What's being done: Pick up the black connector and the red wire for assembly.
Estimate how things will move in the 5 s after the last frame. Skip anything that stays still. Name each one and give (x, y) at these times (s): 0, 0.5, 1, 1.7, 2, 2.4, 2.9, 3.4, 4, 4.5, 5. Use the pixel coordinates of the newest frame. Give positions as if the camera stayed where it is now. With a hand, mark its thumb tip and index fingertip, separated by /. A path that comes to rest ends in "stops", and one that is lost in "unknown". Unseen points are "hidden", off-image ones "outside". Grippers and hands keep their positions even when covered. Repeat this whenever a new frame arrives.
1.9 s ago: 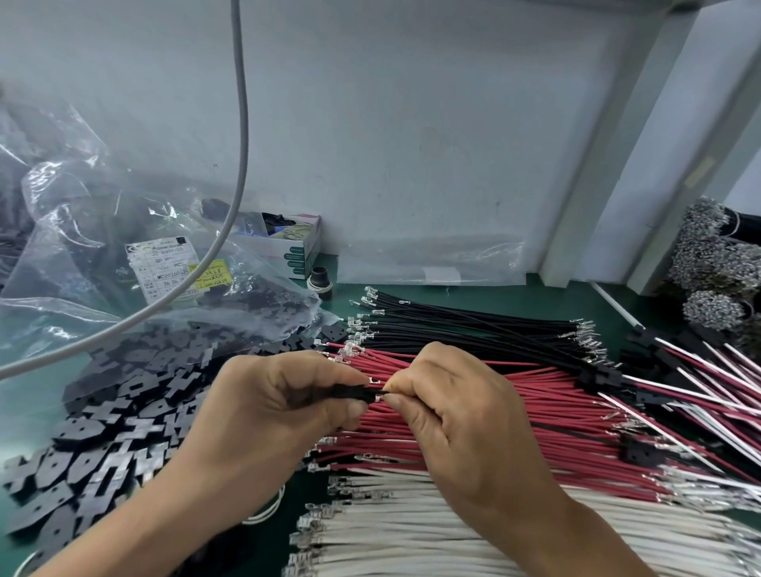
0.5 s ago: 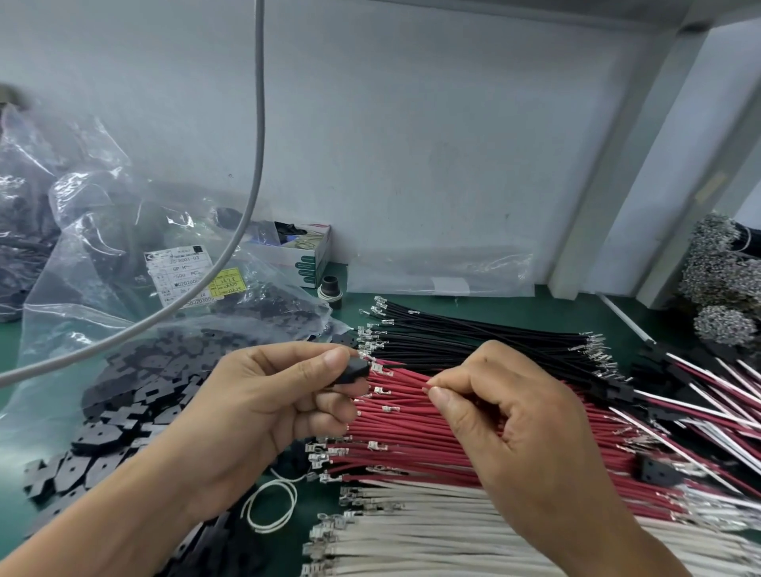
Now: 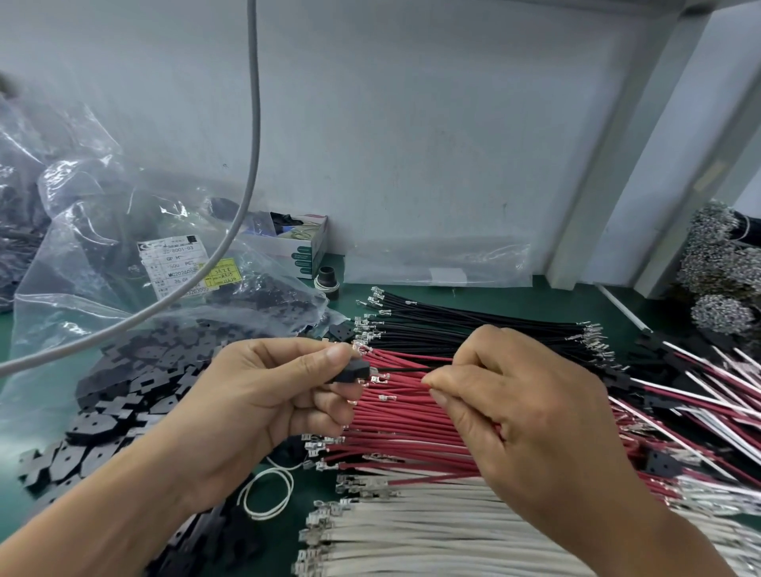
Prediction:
black connector: (352, 371) (355, 375) (356, 383) (296, 309) (355, 388) (361, 401) (358, 390) (354, 382) (357, 401) (369, 411) (368, 391)
black wire: (407, 370) hidden hidden (412, 318) (486, 435) (437, 435) (411, 420) hidden hidden (482, 445) hidden
red wire: (410, 377) (406, 381) (401, 390) (437, 315) (486, 421) (468, 435) (415, 411) (417, 404) (411, 412) (410, 428) (409, 410)
white wire: hidden hidden hidden hidden hidden (412, 554) (410, 412) (412, 414) (411, 418) (408, 420) (410, 402)
left hand: (346, 359)/(359, 366) (356, 369)/(362, 374) (372, 405)/(378, 383) (315, 326)/(317, 320) (380, 406)/(364, 401) (382, 415)/(382, 406) (373, 411)/(377, 396) (368, 403)/(372, 383) (380, 425)/(375, 411) (388, 434)/(385, 430) (376, 416)/(378, 407)
right hand: (436, 376)/(437, 388) (426, 379)/(419, 387) (415, 383)/(418, 398) (496, 350)/(505, 362) (588, 426)/(571, 354) (356, 574)/(348, 511) (417, 430)/(423, 447) (426, 414)/(427, 431) (429, 413)/(430, 429) (423, 421)/(426, 434) (434, 404)/(430, 407)

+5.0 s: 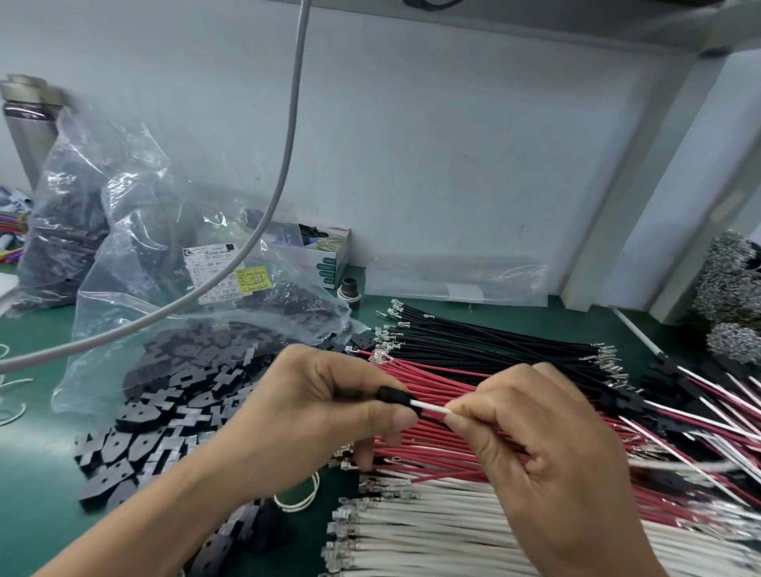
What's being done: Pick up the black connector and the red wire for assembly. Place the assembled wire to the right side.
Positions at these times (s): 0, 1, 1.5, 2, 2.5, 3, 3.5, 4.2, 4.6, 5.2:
black connector: (396, 396) (677, 375) hidden hidden hidden hidden hidden hidden hidden hidden
red wire: (434, 415) outside hidden hidden hidden hidden hidden hidden hidden hidden
white wire: (435, 408) outside hidden hidden hidden hidden hidden hidden hidden hidden
black connector: hidden (287, 384) (305, 354) (308, 351) (366, 365) (378, 377) (386, 383) (385, 374) (370, 368) (384, 365)
black wire: hidden hidden (459, 339) (462, 301) (418, 369) (421, 376) (415, 386) (426, 373) (449, 366) (426, 360)
red wire: hidden hidden hidden hidden hidden hidden hidden hidden (423, 407) (438, 372)
left hand: (404, 419)/(404, 411) (289, 404)/(299, 394) (315, 370)/(330, 336) (326, 364)/(331, 341) (375, 384)/(367, 353) (386, 404)/(382, 368) (391, 409)/(388, 376) (392, 396)/(387, 367) (379, 382)/(368, 360) (374, 366)/(381, 362)
right hand: (459, 411)/(452, 414) outside (466, 336)/(454, 332) (472, 303)/(458, 296) (446, 359)/(444, 351) (442, 368)/(437, 364) (423, 386)/(413, 381) (439, 374)/(441, 364) (420, 401)/(417, 399) (447, 372)/(445, 372)

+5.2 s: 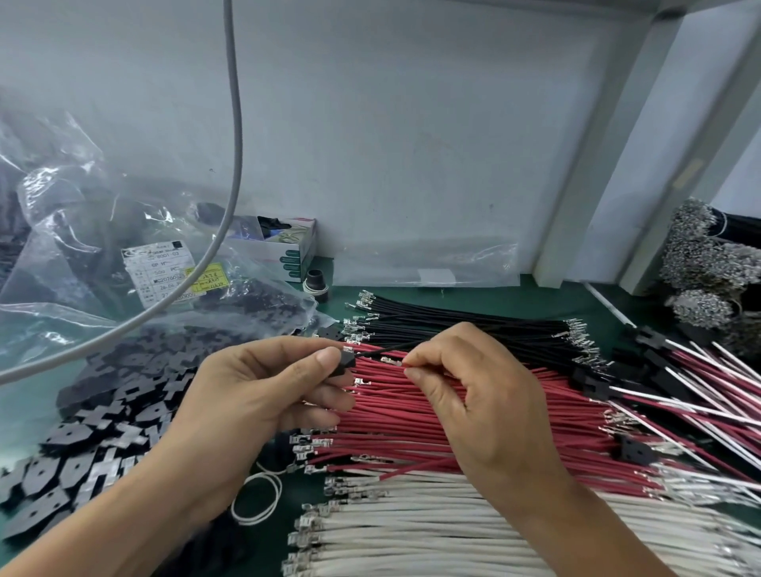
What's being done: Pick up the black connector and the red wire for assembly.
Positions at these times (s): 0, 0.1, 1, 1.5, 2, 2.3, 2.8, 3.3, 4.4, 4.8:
black connector: (342, 360) (340, 359) (348, 378) (346, 389) (343, 398) (342, 390) (340, 385) (339, 387) (350, 407) (348, 392)
black wire: (386, 351) (385, 351) hidden hidden hidden (386, 400) hidden hidden hidden hidden
red wire: (401, 363) (399, 361) (382, 379) (380, 389) (373, 401) (381, 393) (446, 399) (399, 395) (385, 402) (382, 402)
white wire: hidden hidden hidden hidden hidden hidden (376, 504) (394, 423) (387, 410) (383, 394)
left hand: (329, 362)/(340, 357) (326, 358)/(337, 355) (349, 370)/(355, 373) (356, 413)/(365, 380) (359, 420)/(367, 394) (359, 408)/(366, 386) (355, 402)/(357, 378) (351, 404)/(358, 378) (365, 427)/(376, 409) (367, 414)/(369, 396)
right hand: (411, 362)/(409, 362) (409, 362)/(406, 362) (410, 368)/(404, 373) (384, 390)/(389, 389) (382, 396)/(389, 405) (383, 417)/(396, 404) (370, 504)/(374, 504) (411, 436)/(404, 442) (395, 406)/(398, 413) (396, 390)/(401, 394)

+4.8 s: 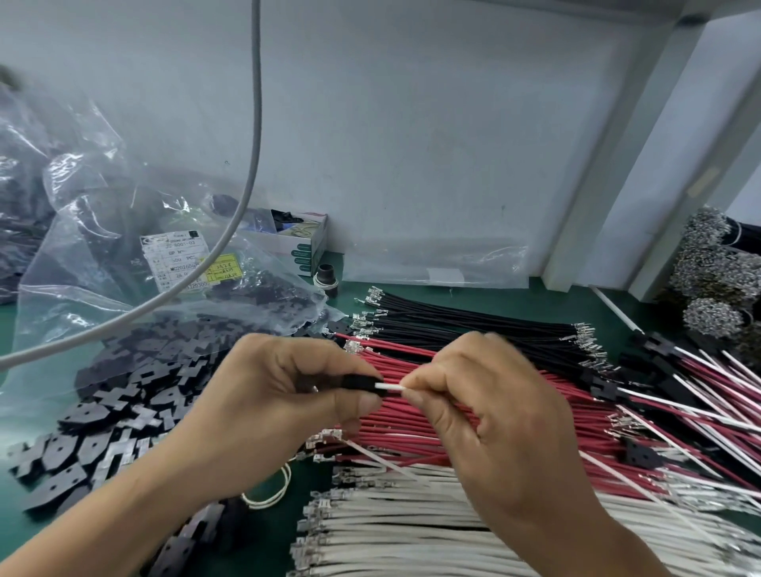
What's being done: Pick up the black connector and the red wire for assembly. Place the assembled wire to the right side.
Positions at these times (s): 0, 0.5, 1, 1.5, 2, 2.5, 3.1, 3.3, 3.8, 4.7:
black connector: (360, 383) (573, 305) (715, 254) (666, 349) hidden hidden hidden hidden hidden hidden
red wire: (394, 394) (665, 349) outside outside hidden hidden hidden hidden hidden hidden
white wire: (395, 387) (680, 397) outside outside hidden hidden hidden hidden hidden hidden
black connector: hidden hidden (272, 367) (260, 359) (273, 346) (290, 341) (317, 344) (336, 358) (351, 374) (357, 392)
black wire: hidden hidden hidden hidden hidden (426, 314) (503, 303) (406, 353) (406, 374) (392, 393)
left hand: (379, 405)/(381, 388) (276, 333)/(287, 317) (281, 388)/(280, 358) (235, 387)/(251, 344) (274, 359)/(286, 335) (293, 360)/(304, 322) (332, 362)/(337, 331) (349, 377)/(354, 350) (363, 393)/(375, 368) (371, 408)/(389, 392)
right hand: (408, 383)/(412, 387) outside/(714, 188) outside outside (450, 329)/(437, 326) (430, 312)/(419, 309) (437, 285)/(436, 284) (440, 365)/(421, 349) (432, 372)/(413, 359) (406, 398)/(395, 386)

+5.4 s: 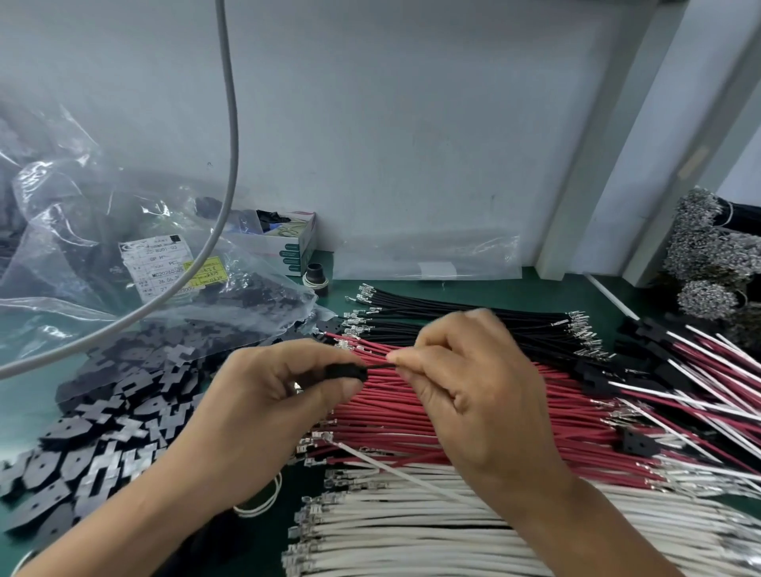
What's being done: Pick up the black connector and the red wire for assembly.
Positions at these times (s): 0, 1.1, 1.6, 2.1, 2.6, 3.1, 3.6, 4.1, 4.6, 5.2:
black connector: (345, 372) (305, 343) (324, 346) (331, 358) (330, 367) (345, 375) (336, 379) (341, 384) (318, 360) (330, 370)
black wire: (384, 365) (393, 344) (389, 346) (387, 346) (392, 355) hidden hidden hidden (512, 420) hidden
red wire: hidden (374, 401) (383, 377) (387, 364) (380, 377) (373, 377) (373, 383) (372, 389) (398, 374) (374, 370)
white wire: (434, 489) (434, 489) (434, 489) (434, 489) (434, 489) (434, 489) (434, 489) (434, 489) (354, 450) (373, 378)
left hand: (355, 390)/(369, 365) (321, 356)/(328, 326) (313, 356)/(332, 342) (322, 362)/(343, 352) (327, 365)/(348, 365) (337, 364)/(360, 369) (352, 405)/(358, 375) (359, 406)/(362, 383) (339, 379)/(337, 356) (344, 396)/(346, 371)
right hand: (401, 360)/(403, 351) (376, 392)/(370, 394) (391, 379)/(386, 374) (395, 370)/(393, 364) (396, 370)/(396, 368) (388, 374)/(388, 373) (386, 381)/(385, 382) (383, 383)/(384, 387) (354, 434)/(362, 438) (392, 365)/(392, 376)

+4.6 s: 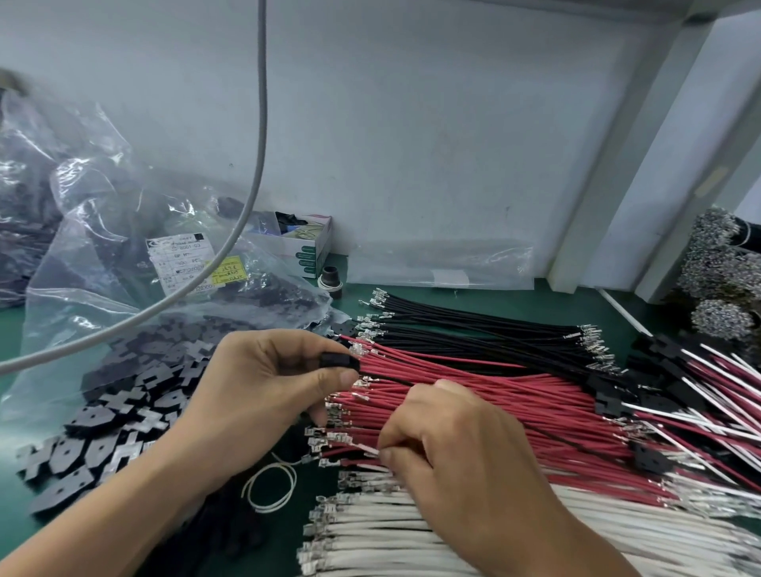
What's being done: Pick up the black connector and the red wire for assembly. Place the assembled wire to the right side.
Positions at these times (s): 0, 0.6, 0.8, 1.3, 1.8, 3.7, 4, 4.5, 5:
black connector: (339, 362) (350, 372) (352, 380) (357, 384) (363, 387) hidden hidden hidden hidden
red wire: (416, 378) (392, 374) (391, 380) (391, 383) hidden hidden hidden hidden hidden
white wire: (373, 451) (396, 382) (395, 388) (391, 388) (392, 389) hidden hidden hidden hidden
black wire: hidden hidden hidden hidden hidden hidden (412, 324) (440, 244) (567, 38)
left hand: (359, 381)/(357, 359) (363, 398)/(364, 374) (366, 408)/(371, 382) (374, 408)/(374, 384) (382, 409)/(380, 389) unknown
right hand: (370, 436)/(378, 440) (411, 370)/(410, 381) (398, 378)/(399, 387) (397, 375)/(409, 392) (398, 379)/(407, 396) unknown

